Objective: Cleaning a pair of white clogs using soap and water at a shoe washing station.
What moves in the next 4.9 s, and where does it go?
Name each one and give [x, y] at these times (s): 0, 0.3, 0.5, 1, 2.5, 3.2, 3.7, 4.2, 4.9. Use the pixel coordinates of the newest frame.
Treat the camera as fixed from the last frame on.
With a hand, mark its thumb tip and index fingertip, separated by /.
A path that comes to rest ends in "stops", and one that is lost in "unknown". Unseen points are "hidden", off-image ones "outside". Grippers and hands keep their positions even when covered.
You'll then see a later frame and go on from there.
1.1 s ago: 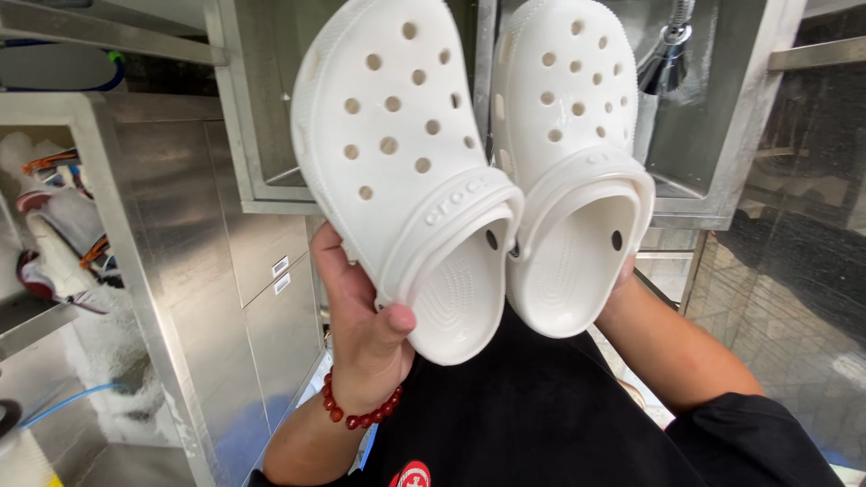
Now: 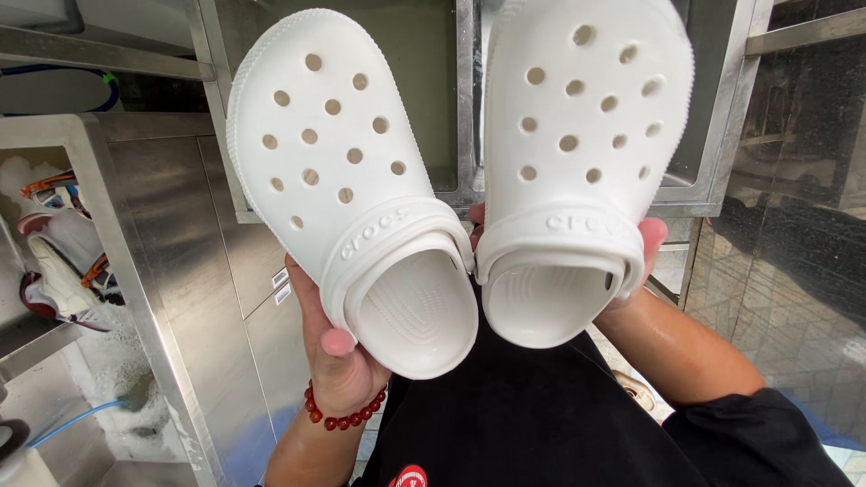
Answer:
white clog: [355, 196] [353, 201] [352, 201] [358, 222] [336, 226] [340, 217] [345, 213] [391, 210] [412, 204]
white clog: [579, 176] [558, 185] [555, 191] [545, 219] [557, 179] [576, 162] [595, 152] [596, 174] [582, 175]
left hand: [336, 336]/[309, 219] [337, 339]/[314, 223] [331, 340]/[316, 223] [310, 297]/[369, 223] [372, 262]/[308, 219] [382, 261]/[310, 212] [386, 271]/[322, 205] [421, 316]/[379, 210] [435, 309]/[370, 186]
right hand: [672, 223]/[519, 177] [652, 208]/[510, 181] [643, 203]/[503, 190] [599, 176]/[501, 178] [604, 164]/[523, 159] [593, 189]/[598, 131] [595, 214]/[613, 128] [585, 274]/[592, 169] [566, 281]/[641, 129]

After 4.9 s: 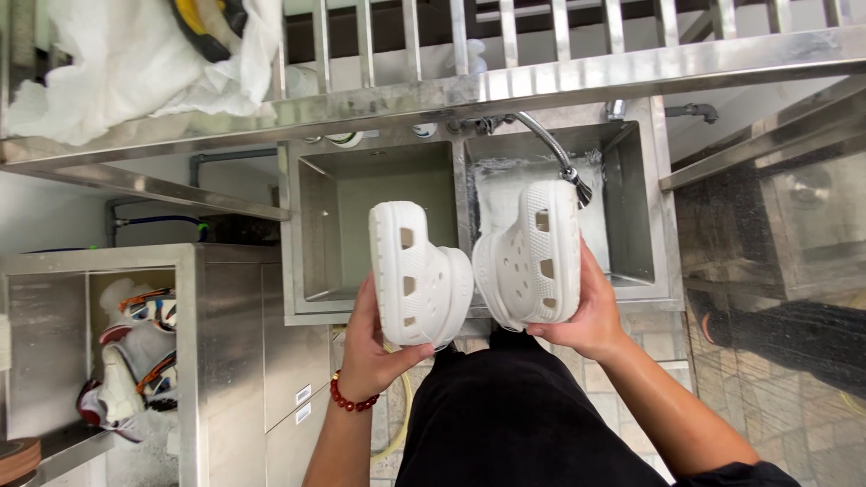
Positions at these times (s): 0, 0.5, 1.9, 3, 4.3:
white clog: [417, 275] [424, 276] [389, 345] [323, 320] [284, 353]
white clog: [530, 257] [541, 253] [514, 328] [524, 304] hidden
left hand: [433, 349]/[391, 264] [436, 351]/[382, 267] [418, 392]/[355, 321] [368, 369]/[302, 312] [294, 405]/[283, 349]
right hand: [530, 332]/[564, 228] [533, 328]/[562, 227] [502, 372]/[532, 277] [540, 338]/[582, 284] [437, 245]/[404, 214]

